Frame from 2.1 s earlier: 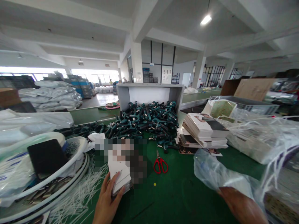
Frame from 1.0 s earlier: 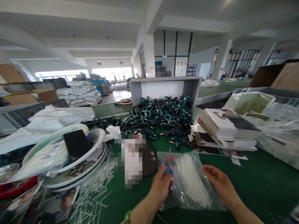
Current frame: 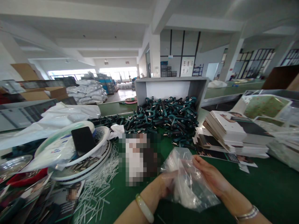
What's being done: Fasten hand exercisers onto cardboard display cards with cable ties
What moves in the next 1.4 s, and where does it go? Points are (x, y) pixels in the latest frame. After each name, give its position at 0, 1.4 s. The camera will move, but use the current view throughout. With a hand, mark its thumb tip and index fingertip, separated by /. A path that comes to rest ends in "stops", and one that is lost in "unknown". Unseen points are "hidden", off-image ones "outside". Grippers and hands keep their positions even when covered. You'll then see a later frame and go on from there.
clear plastic bag: (189, 180) (206, 201)
bundle of white cable ties: (184, 182) (184, 193)
left hand: (184, 172)/(186, 175) (190, 184)/(188, 192)
right hand: (193, 161)/(192, 161) (197, 167)/(199, 168)

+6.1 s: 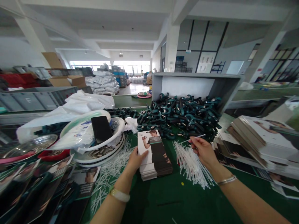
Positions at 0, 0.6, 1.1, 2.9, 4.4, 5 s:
printed cardboard display card: (153, 151) (154, 151) (154, 151) (155, 160) (152, 161) (159, 156)
white cable tie: (192, 139) (175, 145) (170, 153) hidden hidden (162, 148)
left hand: (148, 152)/(143, 147) (152, 156)/(146, 149) (150, 154)/(146, 149) (150, 164)/(155, 160) (148, 163)/(153, 162) (148, 160)/(151, 154)
right hand: (191, 138)/(190, 140) (176, 142)/(175, 146) (170, 153)/(167, 152) (159, 153)/(154, 155) (151, 155)/(149, 158) (160, 149)/(160, 136)

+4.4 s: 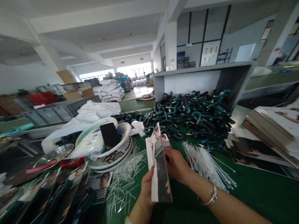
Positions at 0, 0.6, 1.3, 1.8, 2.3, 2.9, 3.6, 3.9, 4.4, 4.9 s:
printed cardboard display card: (160, 164) (166, 159) (161, 157) (160, 154) (158, 155) (158, 155) (158, 155) (162, 155) (160, 156) hidden
white cable tie: hidden (168, 150) (165, 151) (160, 153) hidden hidden hidden hidden (162, 156) hidden
white cable tie: hidden hidden hidden hidden (176, 147) (168, 172) (171, 165) (171, 161) (171, 160) (174, 161)
left hand: (156, 167)/(161, 166) (156, 164)/(158, 157) (154, 163)/(157, 156) (157, 152)/(152, 144) (160, 157)/(159, 151) (157, 154)/(157, 160) (149, 156)/(150, 158) (151, 167)/(148, 168) (151, 165)/(147, 171) unknown
right hand: (158, 159)/(156, 162) (167, 151)/(166, 138) (163, 156)/(162, 155) unknown

